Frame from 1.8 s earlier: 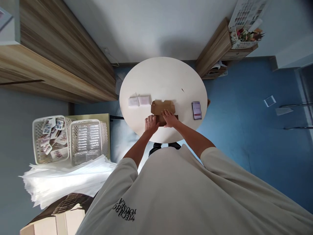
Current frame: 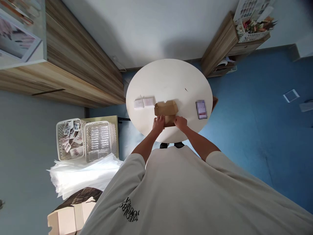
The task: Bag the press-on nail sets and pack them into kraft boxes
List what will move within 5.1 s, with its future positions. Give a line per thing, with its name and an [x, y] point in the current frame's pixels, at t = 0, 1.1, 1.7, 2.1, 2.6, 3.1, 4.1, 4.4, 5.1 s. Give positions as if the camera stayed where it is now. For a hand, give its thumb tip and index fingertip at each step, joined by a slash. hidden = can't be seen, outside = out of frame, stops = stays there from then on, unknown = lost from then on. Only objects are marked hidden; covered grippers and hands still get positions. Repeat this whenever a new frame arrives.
white bagged nail set: [149, 101] [149, 101] [150, 103] [146, 101] [168, 116] [166, 119] [171, 119] stops
left hand: [165, 129]/[166, 116] [147, 111]/[146, 105] [149, 103]/[147, 101] [146, 102]/[146, 101] [162, 116]/[162, 114] [166, 122]/[166, 121] [167, 124]/[169, 120] [165, 122]/[167, 120] [139, 106]/[133, 107]
right hand: [176, 120]/[176, 121] [159, 105]/[157, 104] [169, 119]/[167, 118] [173, 118]/[171, 118] [178, 122]/[178, 121] [178, 123]/[177, 122] [176, 123]/[174, 119] [174, 126]/[173, 120] [174, 125]/[173, 120]

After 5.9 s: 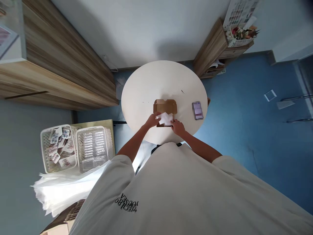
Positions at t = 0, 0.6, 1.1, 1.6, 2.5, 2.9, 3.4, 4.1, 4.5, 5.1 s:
small kraft cardboard box: [165, 113] [165, 113] [165, 113] [165, 114] [165, 121] stops
left hand: [159, 118]/[161, 115] [161, 129]/[167, 124] [153, 112]/[149, 109] [153, 106]/[158, 111] [158, 123]/[158, 119] [157, 128]/[158, 123] [158, 131]/[158, 121] [154, 126]/[155, 120] [154, 124]/[154, 122] [154, 124]/[155, 123]
right hand: [172, 127]/[171, 121] [172, 127]/[170, 123] [175, 112]/[177, 107] [176, 103]/[171, 106] [173, 121]/[173, 116] [174, 124]/[176, 120] [174, 125]/[173, 117] [172, 124]/[169, 118] [172, 123]/[170, 120] [172, 123]/[171, 121]

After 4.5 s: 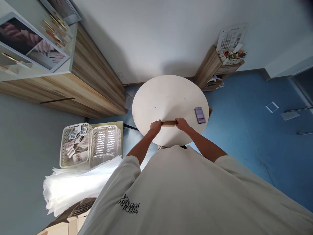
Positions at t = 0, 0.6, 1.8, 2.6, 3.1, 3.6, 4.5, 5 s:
small kraft cardboard box: [169, 123] [169, 123] [169, 127] [172, 123] [194, 114] [226, 110] hidden hidden
left hand: [160, 125]/[160, 124] [160, 125]/[161, 124] [161, 137]/[163, 129] [169, 131]/[168, 127] [192, 122]/[192, 117] [221, 117]/[222, 112] [207, 116]/[207, 111] [188, 123]/[186, 115]
right hand: [176, 124]/[175, 122] [176, 124]/[175, 123] [175, 134]/[175, 130] [178, 129]/[178, 126] [199, 120]/[199, 118] [230, 115]/[229, 114] [217, 117]/[214, 116] [199, 117]/[196, 116]

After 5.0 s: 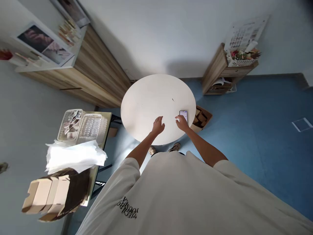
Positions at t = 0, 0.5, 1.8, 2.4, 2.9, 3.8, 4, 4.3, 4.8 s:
clear plastic hinged case: hidden hidden hidden hidden hidden [114, 115] [129, 116] [145, 118] [154, 120]
left hand: [163, 124]/[163, 117] [137, 135]/[137, 128] [87, 130]/[91, 126] [94, 127]/[98, 122] [94, 128]/[99, 123] [111, 118]/[115, 113] [126, 119]/[129, 113] [144, 122]/[145, 116] [150, 126]/[151, 122]
right hand: [177, 120]/[174, 118] [150, 127]/[147, 126] [99, 121]/[98, 122] [97, 120]/[99, 121] [97, 120]/[97, 120] [116, 115]/[116, 113] [131, 117]/[130, 115] [148, 120]/[147, 118] [158, 125]/[155, 122]

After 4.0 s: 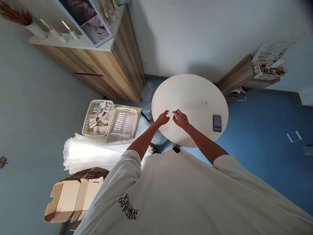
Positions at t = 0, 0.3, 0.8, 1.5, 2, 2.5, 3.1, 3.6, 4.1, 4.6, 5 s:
clear plastic hinged case: [171, 115] [184, 119] [188, 121] stops
left hand: [168, 118]/[169, 111] [183, 123]/[182, 116] [185, 127]/[185, 122] [185, 127]/[184, 121] [185, 122]/[184, 120] [185, 119]/[183, 119] [184, 119]/[183, 117] [183, 127]/[182, 120] [182, 123]/[182, 119] [157, 117]/[158, 113] [128, 123]/[130, 119]
right hand: [175, 116]/[173, 114] [189, 121]/[185, 119] [194, 127]/[190, 124] [191, 127]/[189, 122] [191, 124]/[188, 122] unknown

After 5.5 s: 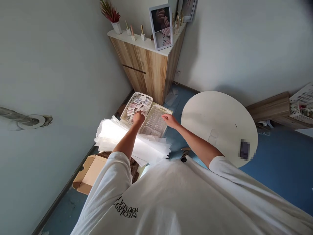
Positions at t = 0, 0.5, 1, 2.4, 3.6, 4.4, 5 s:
press-on nail set card: hidden hidden hidden hidden [173, 105] [219, 137] [212, 140]
left hand: [143, 116]/[143, 112] [143, 116]/[142, 111] [143, 114]/[143, 111] [143, 113]/[141, 109] [168, 106]/[168, 107] [212, 139]/[212, 136] [210, 144]/[208, 140]
right hand: [164, 118]/[160, 118] [163, 117]/[159, 117] [157, 116]/[154, 116] [160, 116]/[157, 116] [178, 110]/[177, 108] [224, 141]/[223, 140] [216, 144]/[214, 142]

